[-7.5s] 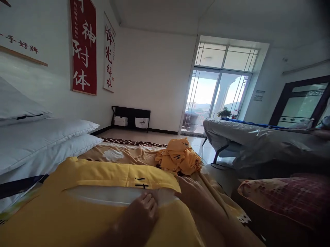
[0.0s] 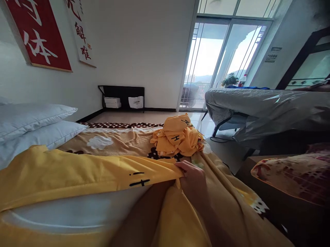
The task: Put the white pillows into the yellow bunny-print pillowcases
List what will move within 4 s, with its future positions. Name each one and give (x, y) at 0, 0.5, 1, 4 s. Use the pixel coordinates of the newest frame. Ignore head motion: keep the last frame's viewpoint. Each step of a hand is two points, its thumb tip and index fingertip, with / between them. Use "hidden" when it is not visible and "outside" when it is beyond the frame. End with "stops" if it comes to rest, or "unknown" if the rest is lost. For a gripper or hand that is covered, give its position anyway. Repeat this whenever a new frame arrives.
yellow bunny-print pillowcase: (93, 189) (94, 188) (84, 204) (91, 189)
white pillow: hidden hidden (79, 209) (124, 223)
right hand: (183, 177)/(170, 168) (183, 178)/(170, 168) (181, 175)/(170, 166) (182, 156)/(177, 157)

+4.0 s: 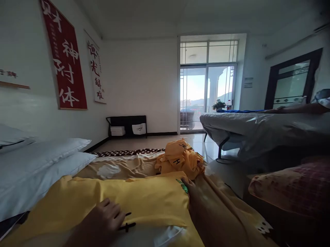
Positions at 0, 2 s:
white pillow: (139, 237) (118, 208)
left hand: (115, 213)/(118, 228) (120, 195)/(121, 200)

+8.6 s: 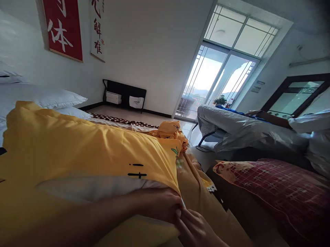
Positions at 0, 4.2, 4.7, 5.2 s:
yellow bunny-print pillowcase: (93, 172) (80, 176) (80, 173) (91, 185)
white pillow: (101, 187) (92, 198) (92, 177) (92, 157)
right hand: (183, 225)/(171, 218) (174, 220)/(174, 233) (173, 202)/(165, 192) (161, 185)/(159, 187)

